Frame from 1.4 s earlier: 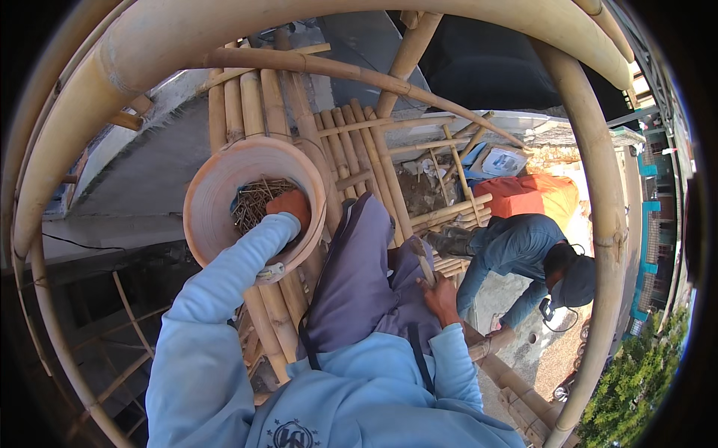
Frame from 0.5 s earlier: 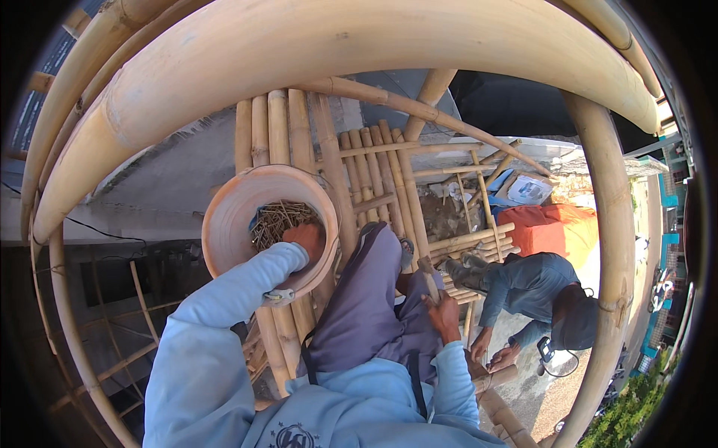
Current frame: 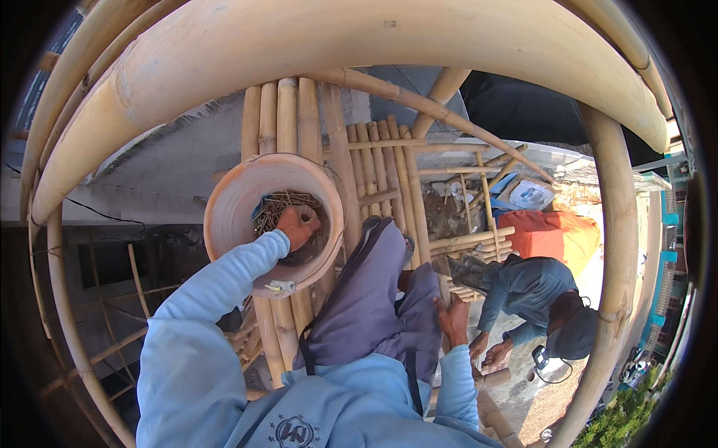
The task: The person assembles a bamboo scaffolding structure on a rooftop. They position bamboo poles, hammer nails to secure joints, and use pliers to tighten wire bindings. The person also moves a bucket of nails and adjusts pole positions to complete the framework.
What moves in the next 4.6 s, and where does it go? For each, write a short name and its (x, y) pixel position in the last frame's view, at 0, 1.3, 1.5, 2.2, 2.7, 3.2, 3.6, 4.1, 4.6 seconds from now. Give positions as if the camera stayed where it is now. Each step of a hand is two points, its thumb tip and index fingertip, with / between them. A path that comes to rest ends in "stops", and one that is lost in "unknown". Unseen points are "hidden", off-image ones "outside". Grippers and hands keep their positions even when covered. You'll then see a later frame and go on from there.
hatchet with wooden handle: (443, 287) (464, 325) (485, 308) (440, 151) (501, 187) (429, 123) (397, 79) (371, 55) (375, 50)
left hand: (316, 222)/(311, 225) (379, 294)/(385, 289) (353, 274)/(361, 268) (285, 294)/(263, 293) (303, 293)/(286, 289) (294, 287)/(277, 290) (337, 287)/(326, 275) (362, 97)/(359, 86) (359, 70)/(357, 58)
right hand: (435, 299)/(447, 295) (426, 330)/(440, 320) (455, 315)/(464, 307) (427, 119)/(430, 113) (482, 161)/(485, 157) (425, 137)/(426, 133) (402, 97)/(402, 92) (369, 70)/(369, 66) (362, 62)/(363, 60)

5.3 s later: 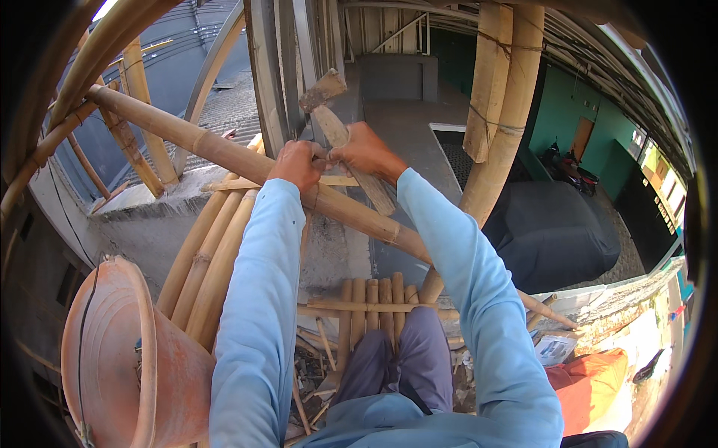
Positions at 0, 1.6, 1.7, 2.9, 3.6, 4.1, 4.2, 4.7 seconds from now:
hatchet with wooden handle: (339, 137) (358, 165) (354, 165) (360, 170) (356, 172) (358, 168) stops
metal nail: hidden (302, 139) (301, 139) hidden (305, 146) (303, 169) (302, 174) (300, 206)
left hand: (323, 164)/(325, 157) (301, 140)/(297, 139) (298, 136)/(295, 136) (286, 203)/(294, 182) (306, 149)/(304, 154) (299, 159)/(296, 154) (306, 191)/(307, 182) (285, 203)/(289, 189)
right hand: (331, 156)/(336, 152) (359, 182)/(371, 176) (352, 183)/(365, 176) (347, 190)/(359, 186) (346, 189)/(359, 184) (345, 190)/(355, 183) (345, 186)/(355, 182) (347, 181)/(357, 180)

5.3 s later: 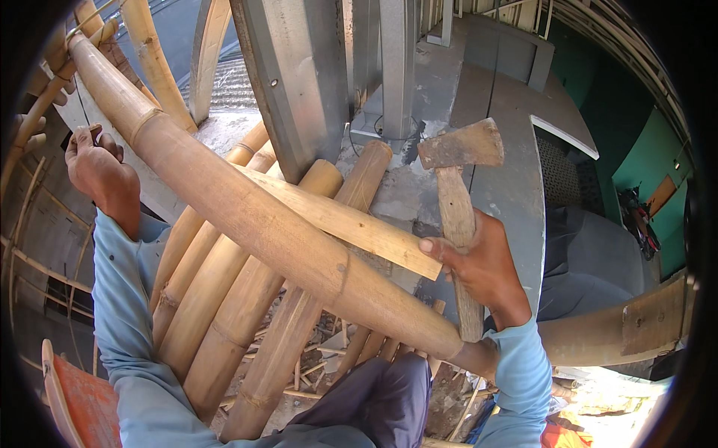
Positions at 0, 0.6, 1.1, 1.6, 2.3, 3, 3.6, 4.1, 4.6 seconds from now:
hatchet with wooden handle: (458, 213) (455, 212) (453, 213) (456, 215) (456, 141) (383, 187) (373, 182) (386, 149) (363, 211)
metal nail: (92, 128) (274, 191) (326, 189) (331, 210) (331, 211) (334, 213) (333, 209) (333, 211) (332, 216)
left hand: (83, 135)/(94, 131) (267, 182)/(270, 177) (329, 197)/(330, 189) (338, 219)/(338, 209) (339, 222)/(337, 213) (343, 223)/(341, 211) (341, 222)/(337, 212) (336, 210)/(337, 201) (318, 194)/(310, 188)
right hand: (422, 245)/(437, 232) (418, 245)/(436, 232) (417, 245)/(438, 231) (417, 248)/(445, 233) (413, 218)/(448, 161) (401, 242)/(397, 156) (397, 233)/(390, 148) (394, 212)/(390, 126) (407, 250)/(382, 175)

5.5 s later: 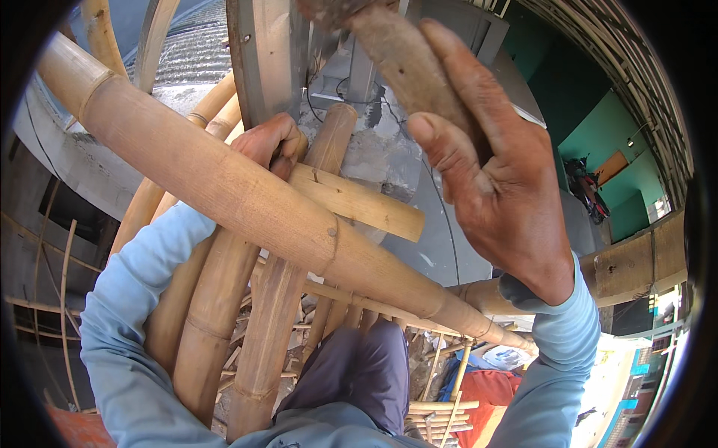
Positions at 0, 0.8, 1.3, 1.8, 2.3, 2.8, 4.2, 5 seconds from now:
hatchet with wooden handle: (409, 73) (364, 157) (435, 291) (461, 365) (441, 380) (477, 380) hidden (365, 55)
left hand: (282, 160)/(279, 151) (287, 156)/(286, 150) (314, 145)/(296, 132) (220, 142)/(209, 128) (129, 160)/(125, 164) (199, 181)/(183, 178) (270, 199)/(248, 183) (278, 240)/(277, 231)
right hand: (403, 171)/(394, 71) (408, 213)/(379, 160) (408, 326)/(437, 281) (434, 381)/(444, 369) (416, 396)/(430, 385) (430, 410)/(458, 384) unknown

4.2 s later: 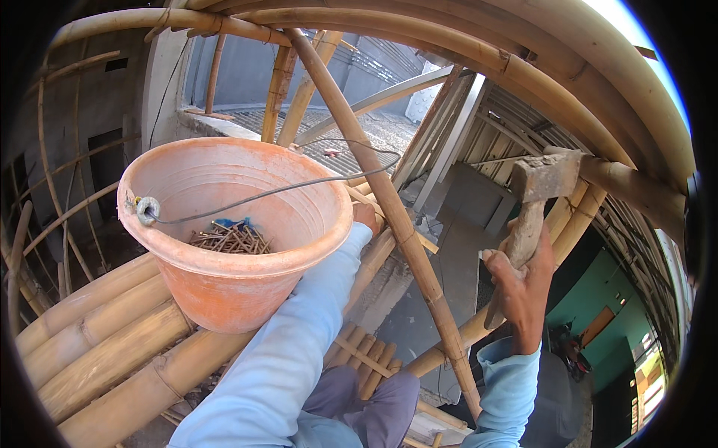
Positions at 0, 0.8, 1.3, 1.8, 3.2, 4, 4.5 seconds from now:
hatchet with wooden handle: (524, 233) (441, 178) (406, 218) (392, 225) (289, 157) (301, 167) (301, 167)
long bamboo pole: hidden hidden (464, 70) (464, 70) (464, 70) (377, 148) (447, 155)
left hand: (380, 224)/(369, 216) (376, 242)/(374, 241) (420, 368)/(411, 367) outside (237, 19)/(237, 35) outside outside
right hand: (491, 255)/(513, 229) (429, 182)/(438, 179) (399, 226)/(406, 223) (378, 234)/(400, 217) (193, 260)/(205, 265) (615, 119)/(590, 97) (635, 99)/(615, 58)

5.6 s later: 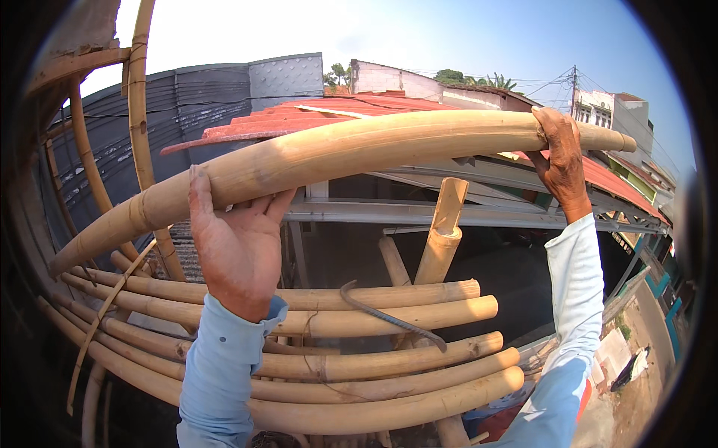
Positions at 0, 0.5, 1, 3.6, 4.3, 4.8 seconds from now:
long bamboo pole: (337, 149) (313, 76) (292, 88) (266, 103) stops
left hand: (182, 178)/(222, 157) (213, 78)/(236, 79) (233, 90)/(243, 98) (119, 272)/(111, 268) (143, 407)/(148, 404) (107, 395)/(108, 390)
right hand: (528, 146)/(534, 108) (512, 116)/(509, 92) (515, 123)/(505, 101) unknown

